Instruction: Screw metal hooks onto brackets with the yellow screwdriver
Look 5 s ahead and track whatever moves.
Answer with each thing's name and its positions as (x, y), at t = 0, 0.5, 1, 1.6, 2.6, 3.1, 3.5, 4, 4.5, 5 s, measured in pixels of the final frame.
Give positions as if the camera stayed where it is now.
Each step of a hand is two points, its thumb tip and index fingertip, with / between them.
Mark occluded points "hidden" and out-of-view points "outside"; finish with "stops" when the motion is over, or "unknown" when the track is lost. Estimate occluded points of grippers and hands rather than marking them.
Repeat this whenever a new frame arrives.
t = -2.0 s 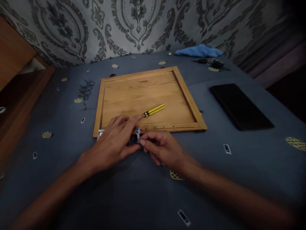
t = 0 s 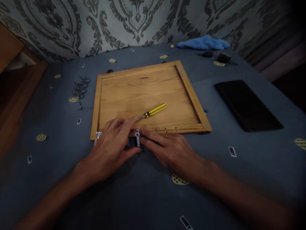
right hand: (149, 142)/(139, 142) (149, 142)/(141, 142) (150, 140)/(142, 142) (149, 139)/(139, 138) (150, 140)/(139, 139) (149, 141)/(138, 140) (149, 141)/(138, 140) (157, 134)/(143, 133) (150, 139)/(138, 135) (148, 141)/(137, 137)

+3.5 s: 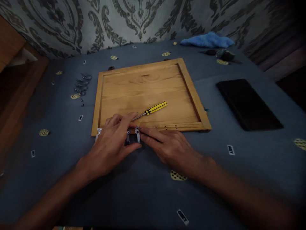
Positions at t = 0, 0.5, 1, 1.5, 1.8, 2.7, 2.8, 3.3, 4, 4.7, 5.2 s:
right hand: (149, 138)/(138, 137) (157, 131)/(144, 130) (150, 136)/(138, 132) (148, 138)/(138, 134) (149, 137)/(138, 135) (147, 138)/(139, 137) (148, 137)/(138, 135) (148, 136)/(138, 133) (149, 135)/(137, 134) (149, 135)/(138, 135) (154, 133)/(140, 131)

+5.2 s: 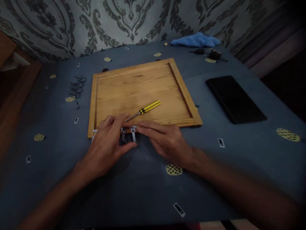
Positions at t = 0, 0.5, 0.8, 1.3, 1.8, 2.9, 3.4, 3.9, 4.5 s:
small dark screw: (78, 107) (78, 107) (78, 107) hidden hidden hidden hidden (65, 89) hidden
left hand: (130, 141)/(132, 116) (135, 142)/(133, 117) (138, 141)/(134, 122) (139, 143)/(134, 123) (140, 143)/(133, 125) (140, 142)/(134, 119) (140, 142)/(134, 122) (139, 140)/(134, 120) (135, 140)/(132, 117)
right hand: (148, 131)/(135, 130) (151, 123)/(141, 121) (113, 112)/(107, 114) (80, 113)/(78, 106) unknown

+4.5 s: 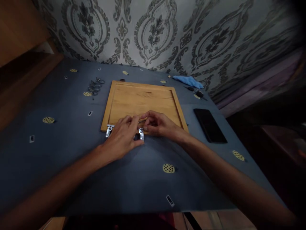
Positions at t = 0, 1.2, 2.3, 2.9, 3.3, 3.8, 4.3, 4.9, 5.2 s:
right hand: (143, 129)/(141, 120) (141, 130)/(139, 122) (152, 122)/(147, 116) (139, 129)/(137, 129) (141, 128)/(137, 129) (146, 130)/(142, 123) (146, 133)/(139, 122) (196, 108)/(189, 110) (164, 126)/(160, 128)

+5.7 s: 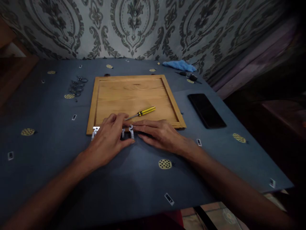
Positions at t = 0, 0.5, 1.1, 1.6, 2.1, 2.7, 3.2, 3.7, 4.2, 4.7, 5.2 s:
yellow and black screwdriver: (141, 113) (141, 113) (141, 113) (141, 113) (141, 113) (141, 113) (144, 112) (150, 101) (133, 106) (133, 106) (130, 107)
left hand: (130, 139)/(129, 119) (131, 139)/(130, 120) (110, 114)/(111, 103) (130, 141)/(132, 117) (130, 139)/(132, 116) (130, 140)/(130, 117) (130, 139)/(131, 118) (130, 139)/(130, 118) (130, 139)/(131, 119) (130, 139)/(130, 118) (130, 139)/(131, 121)
right hand: (139, 135)/(130, 128) (140, 135)/(127, 131) (140, 133)/(129, 132) (141, 134)/(128, 132) (141, 134)/(128, 132) (144, 124)/(135, 122) (150, 114)/(150, 116) (151, 71)/(160, 87) (127, 86)/(142, 98) (126, 87)/(139, 99) (116, 99)/(130, 102)

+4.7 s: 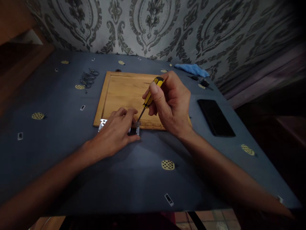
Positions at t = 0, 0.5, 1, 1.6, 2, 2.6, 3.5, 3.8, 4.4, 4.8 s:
yellow and black screwdriver: (148, 101) (145, 101) (146, 97) (147, 96) (143, 102) (146, 105) (148, 101) (149, 100) (150, 99) (146, 109)
left hand: (136, 135)/(138, 114) (136, 136)/(139, 117) (135, 136)/(139, 118) (135, 135)/(139, 119) (136, 134)/(137, 120) (136, 135)/(138, 118) (136, 135)/(139, 119) (136, 134)/(139, 118) (136, 135)/(138, 116) (138, 134)/(137, 121)
right hand: (146, 78)/(153, 94) (135, 89)/(144, 96) (134, 88)/(151, 95) (138, 86)/(151, 91) (128, 100)/(150, 101) (133, 103)/(150, 100) (134, 98)/(152, 98) (139, 93)/(152, 94) (139, 92)/(153, 95) (128, 108)/(148, 108)

